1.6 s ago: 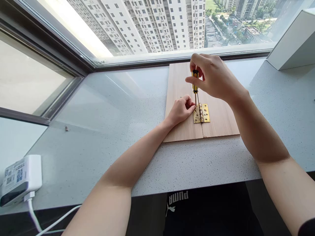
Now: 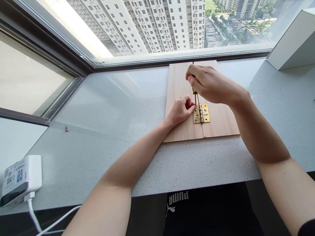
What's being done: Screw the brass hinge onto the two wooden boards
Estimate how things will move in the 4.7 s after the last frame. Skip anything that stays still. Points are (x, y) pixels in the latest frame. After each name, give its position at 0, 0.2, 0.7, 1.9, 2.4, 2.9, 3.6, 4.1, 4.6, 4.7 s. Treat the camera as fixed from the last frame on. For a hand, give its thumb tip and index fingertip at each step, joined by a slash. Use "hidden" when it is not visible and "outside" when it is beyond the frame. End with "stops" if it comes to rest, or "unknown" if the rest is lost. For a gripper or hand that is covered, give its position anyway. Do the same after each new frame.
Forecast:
right hand: (190, 77)/(187, 85) (186, 82)/(184, 84) (190, 83)/(187, 87) (189, 82)/(192, 87) (185, 83)/(194, 86) (189, 82)/(184, 84) (185, 83)/(180, 83) (187, 80)/(186, 85) (184, 82)/(188, 83) (186, 83)/(183, 81)

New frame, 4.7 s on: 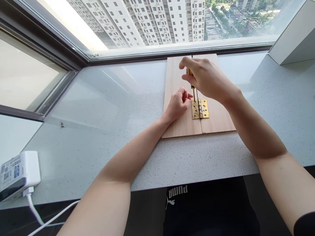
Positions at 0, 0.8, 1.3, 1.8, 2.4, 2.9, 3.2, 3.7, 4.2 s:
right hand: (184, 77)/(181, 75) (185, 80)/(179, 77) (183, 81)/(183, 82) (183, 80)/(178, 79) (185, 81)/(175, 78) (182, 80)/(186, 81) (184, 81)/(177, 78) (178, 80)/(185, 81) unknown

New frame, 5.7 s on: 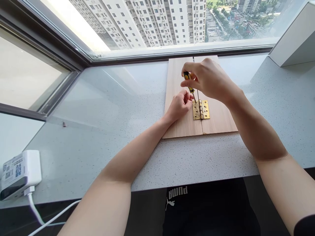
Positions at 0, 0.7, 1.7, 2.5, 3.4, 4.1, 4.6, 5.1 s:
left hand: (189, 103)/(186, 101) (190, 103)/(186, 101) (190, 103)/(186, 101) (190, 103)/(185, 101) (191, 103)/(186, 101) (189, 103)/(186, 101) (186, 96)/(179, 97) (174, 87)/(168, 89)
right hand: (183, 83)/(184, 82) (182, 82)/(176, 78) (178, 86)/(184, 85) (185, 85)/(175, 77) (182, 86)/(175, 81) (186, 80)/(183, 80) stops

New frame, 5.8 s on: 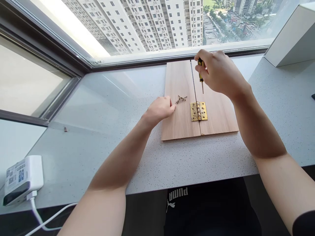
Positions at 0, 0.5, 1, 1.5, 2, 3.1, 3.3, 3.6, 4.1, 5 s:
yellow and black screwdriver: (201, 76) (199, 80) (198, 82) (198, 82) (197, 80) (191, 87) (191, 87) (191, 87) (192, 86) (189, 89)
small metal screw: (175, 106) (175, 106) (189, 107) (192, 107) stops
left hand: (175, 107)/(169, 107) (173, 110)/(172, 108) (189, 106)/(189, 106) (191, 108)/(193, 108) (192, 108)/(194, 108) (192, 109)/(191, 102) (192, 109)/(191, 102) (192, 109)/(191, 103) (192, 110)/(191, 103) (184, 100)/(184, 98)
right hand: (187, 65)/(189, 68) (193, 72)/(191, 74) (192, 73)/(189, 75) (190, 73)/(189, 76) (189, 72)/(190, 76) (187, 78)/(182, 79) (187, 78)/(182, 79) (188, 79)/(182, 79) (187, 81)/(180, 77) (181, 81)/(181, 83)

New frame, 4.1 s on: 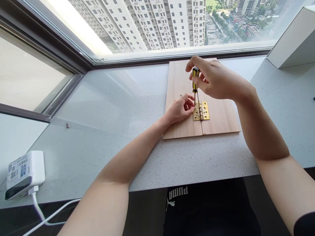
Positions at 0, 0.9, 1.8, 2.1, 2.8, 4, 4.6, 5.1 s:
left hand: (194, 109)/(193, 102) (186, 100)/(186, 97) stops
right hand: (190, 80)/(184, 76) (184, 81)/(184, 82) (185, 77)/(176, 80) (187, 76)/(197, 85) (183, 78)/(181, 81) (179, 80)/(190, 82) (181, 78)/(186, 82) (185, 79)/(179, 78)

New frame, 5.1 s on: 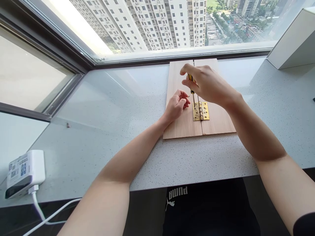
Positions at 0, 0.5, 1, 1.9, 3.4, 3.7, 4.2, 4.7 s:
right hand: (186, 79)/(180, 78) (180, 83)/(183, 82) (188, 77)/(178, 77) (182, 84)/(175, 77) (181, 83)/(169, 74) (179, 82)/(180, 80) (179, 79)/(178, 82) (186, 79)/(182, 79)

